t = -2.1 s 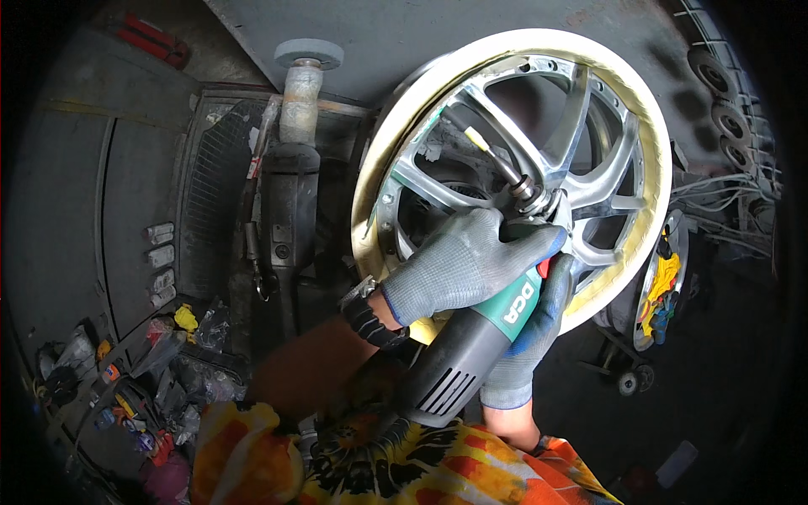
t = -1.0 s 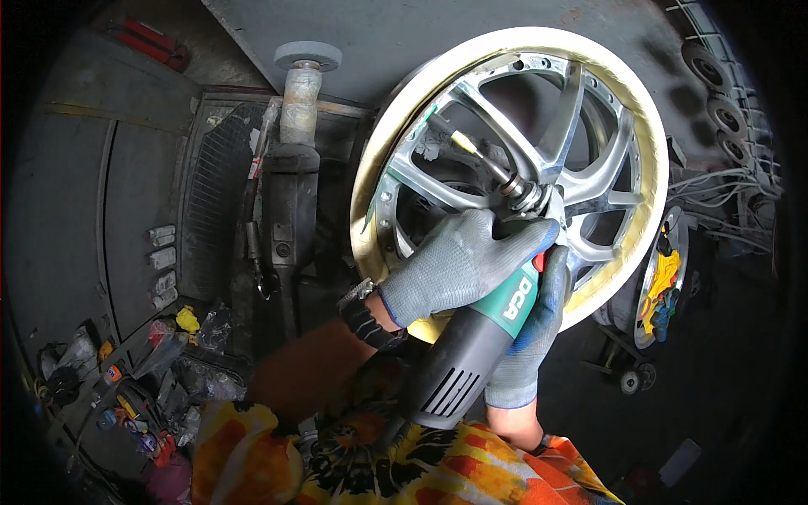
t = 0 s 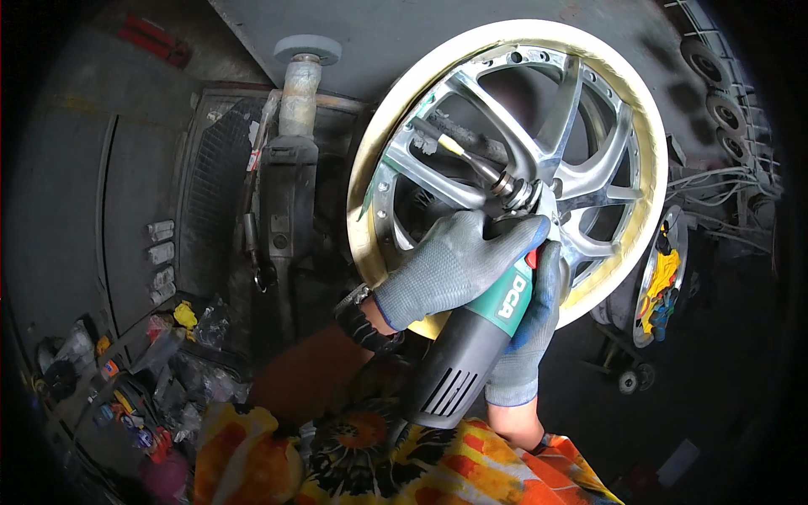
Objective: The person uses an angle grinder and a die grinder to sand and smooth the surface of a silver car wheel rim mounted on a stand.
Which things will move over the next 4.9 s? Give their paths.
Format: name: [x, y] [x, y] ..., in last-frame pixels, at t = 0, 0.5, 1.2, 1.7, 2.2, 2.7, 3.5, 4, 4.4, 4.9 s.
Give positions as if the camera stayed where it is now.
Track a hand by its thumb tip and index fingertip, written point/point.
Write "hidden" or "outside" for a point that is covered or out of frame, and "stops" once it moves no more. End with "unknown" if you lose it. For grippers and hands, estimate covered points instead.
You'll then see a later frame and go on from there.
green and black DCA angle grinder: [487, 316] [494, 315] [499, 310] [506, 308] [510, 306] [510, 302] [507, 295] [514, 300] stops
left hand: [536, 233]/[528, 226] [538, 235]/[527, 224] [540, 231]/[530, 219] [549, 227]/[535, 218] [557, 229]/[539, 216] [561, 232]/[545, 217] [563, 223]/[541, 200] [555, 230]/[541, 214] [557, 228]/[543, 211] [561, 233]/[547, 213]
right hand: [559, 252]/[532, 221] [564, 250]/[533, 220] [566, 243]/[531, 213] [572, 240]/[534, 212] stops

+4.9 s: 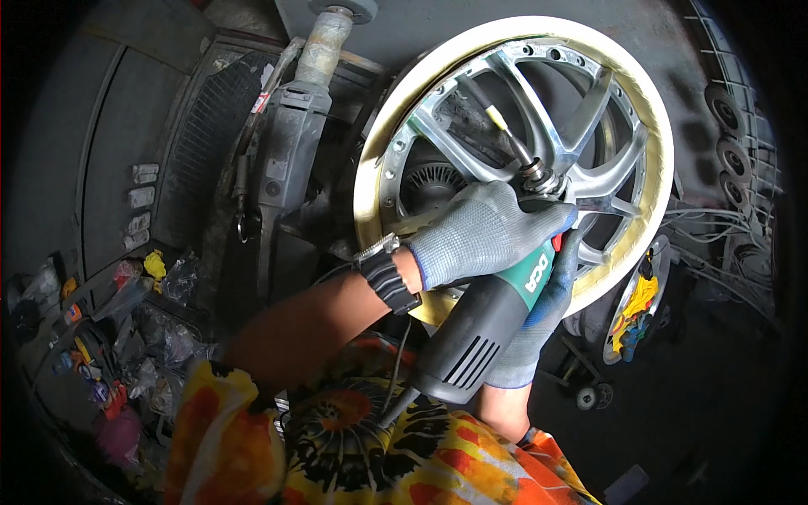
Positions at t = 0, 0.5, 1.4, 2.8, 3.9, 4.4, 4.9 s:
left hand: [566, 225]/[552, 205] [574, 212]/[555, 197] [560, 222]/[546, 211] [556, 221]/[544, 209] [554, 223]/[539, 214] [553, 215]/[544, 209] [557, 213]/[544, 206]

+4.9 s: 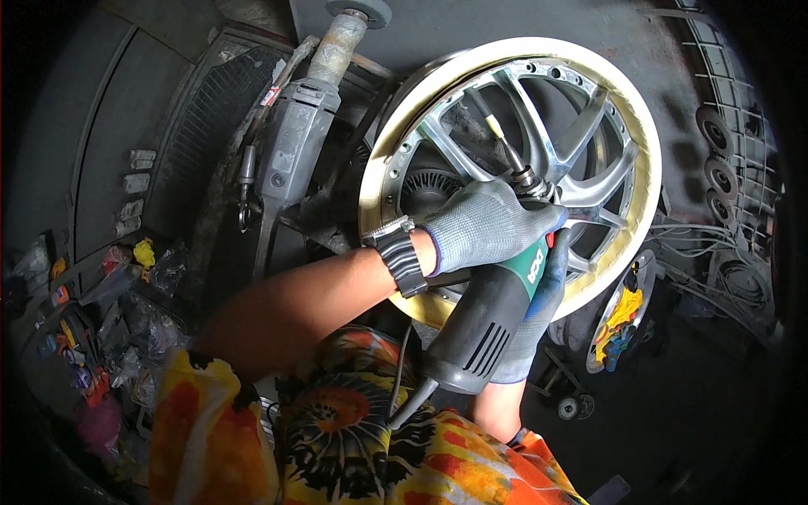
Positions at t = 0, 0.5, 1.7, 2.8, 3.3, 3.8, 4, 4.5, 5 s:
green and black DCA angle grinder: [510, 275] [508, 272] [512, 280] [512, 282] [501, 283] stops
left hand: [553, 220]/[539, 214] [550, 222]/[547, 216] [555, 221]/[533, 211] [550, 220]/[528, 216] [552, 222]/[524, 220] [548, 231]/[522, 220] [543, 232]/[517, 217] [544, 231]/[518, 222] [548, 237]/[522, 221]

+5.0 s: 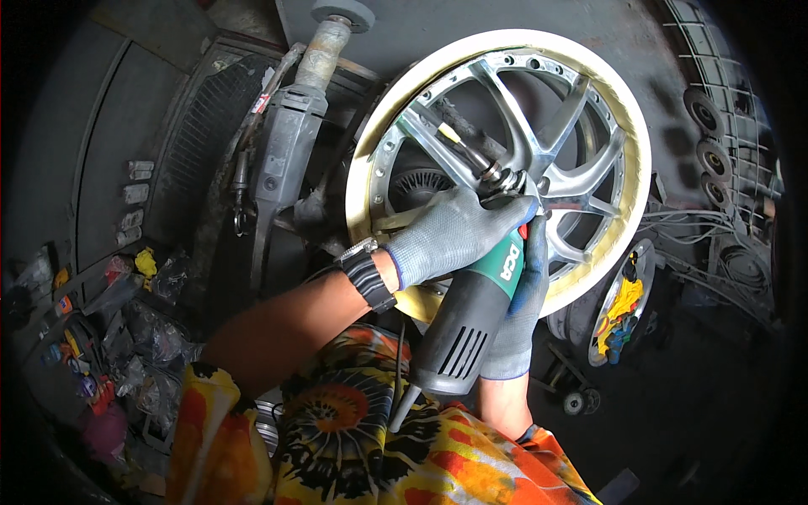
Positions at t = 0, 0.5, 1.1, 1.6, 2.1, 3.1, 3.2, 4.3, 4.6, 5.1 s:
left hand: [534, 226]/[509, 213] [538, 207]/[515, 206] [536, 221]/[508, 217] [532, 223]/[507, 214] [539, 218]/[518, 209] [533, 219]/[518, 213] [538, 213]/[522, 208] [532, 213]/[514, 208] stops

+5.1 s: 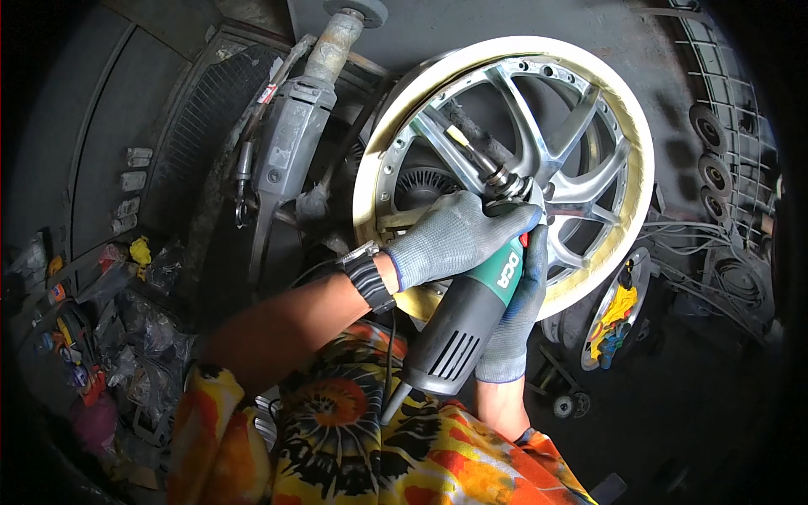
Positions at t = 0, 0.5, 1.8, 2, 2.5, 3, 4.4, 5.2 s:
green and black DCA angle grinder: [485, 283] [487, 267] [473, 273] [475, 281] [478, 273] [480, 255] [488, 271] [487, 270]
left hand: [531, 216]/[513, 213] [550, 206]/[523, 206] [536, 212]/[518, 208] [529, 227]/[511, 218] [536, 215]/[515, 208] [557, 211]/[517, 208] [547, 212]/[523, 208] [545, 211]/[524, 205]
right hand: [549, 230]/[516, 201] [556, 224]/[519, 191] [550, 230]/[518, 197] [549, 231]/[515, 201] [549, 230]/[515, 199] [556, 222]/[525, 185] [559, 226]/[523, 193] [559, 229]/[527, 197]

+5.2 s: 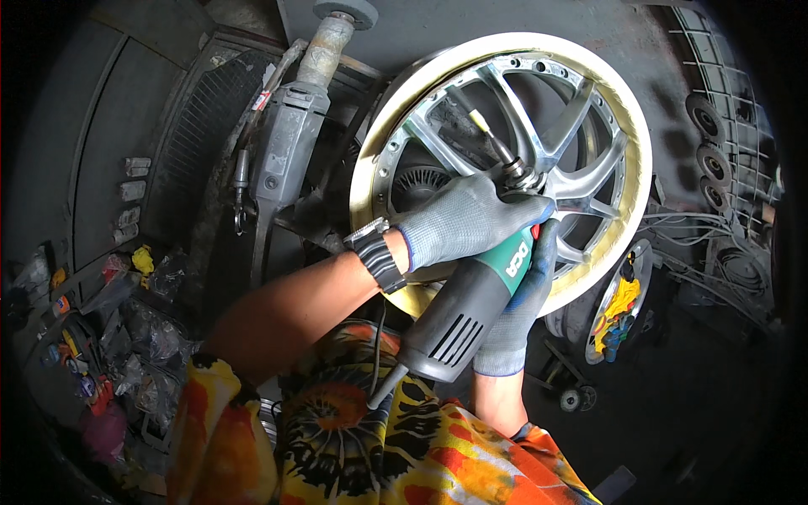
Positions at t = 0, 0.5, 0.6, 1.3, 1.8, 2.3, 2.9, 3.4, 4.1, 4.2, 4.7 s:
green and black DCA angle grinder: [490, 269] [488, 266] [499, 266] [491, 271] [488, 271] [493, 263] [492, 256] [490, 280] [494, 259] [493, 254] [491, 252]
left hand: [546, 209]/[525, 203] [551, 214]/[531, 200] [556, 216]/[534, 202] [551, 210]/[534, 201] [546, 211]/[529, 204] [552, 209]/[523, 207] [551, 201]/[530, 201] [533, 220]/[513, 211] [545, 210]/[535, 201] [549, 208]/[543, 201] [553, 220]/[536, 208]

